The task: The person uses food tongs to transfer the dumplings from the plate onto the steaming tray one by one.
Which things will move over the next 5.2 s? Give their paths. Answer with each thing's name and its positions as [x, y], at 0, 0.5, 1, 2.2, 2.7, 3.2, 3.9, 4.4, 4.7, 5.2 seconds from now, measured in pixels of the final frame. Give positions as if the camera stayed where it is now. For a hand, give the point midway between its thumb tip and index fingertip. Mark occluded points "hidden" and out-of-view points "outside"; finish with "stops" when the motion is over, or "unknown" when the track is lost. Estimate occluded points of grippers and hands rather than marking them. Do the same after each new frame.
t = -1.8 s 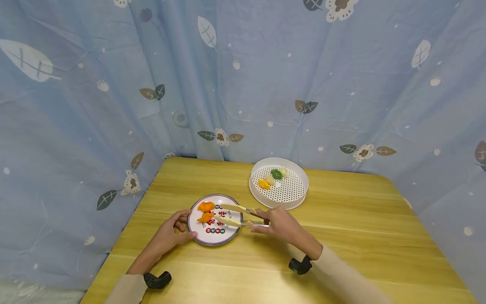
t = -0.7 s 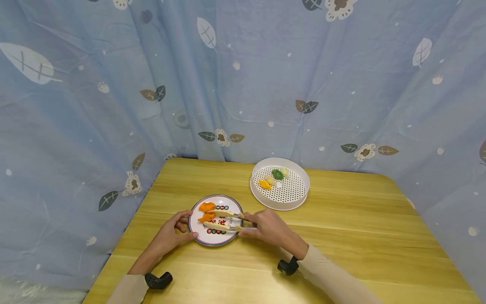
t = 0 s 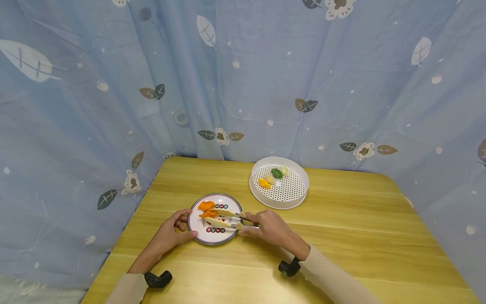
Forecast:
cream-tipped food tongs: [233, 221] [245, 216] [264, 200] [293, 195] [293, 194] [293, 193] [259, 199] [241, 210] [237, 212] [232, 212]
orange dumpling: [209, 215] [220, 207] [243, 191] [278, 186] [283, 188] [279, 191] stops
right hand: [240, 227] [250, 221] [272, 210] [302, 202] [303, 206] [301, 198] [268, 207] [249, 216] [244, 219] [238, 218]

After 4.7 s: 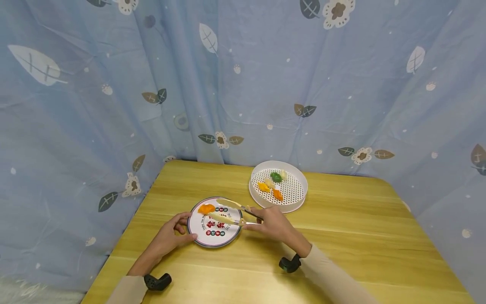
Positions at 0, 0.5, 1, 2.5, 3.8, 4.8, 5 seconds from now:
cream-tipped food tongs: [237, 215] [232, 215] [229, 216] [256, 197] [298, 193] stops
orange dumpling: [207, 209] [207, 209] [207, 209] [238, 186] [286, 182] stops
right hand: [243, 221] [238, 221] [233, 220] [263, 206] [306, 203] stops

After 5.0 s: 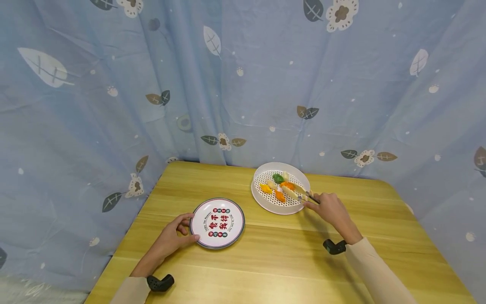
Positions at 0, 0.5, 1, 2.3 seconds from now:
cream-tipped food tongs: [301, 194] [300, 192] [295, 194] [252, 225]
right hand: [308, 206] [309, 204] [303, 204] [262, 232]

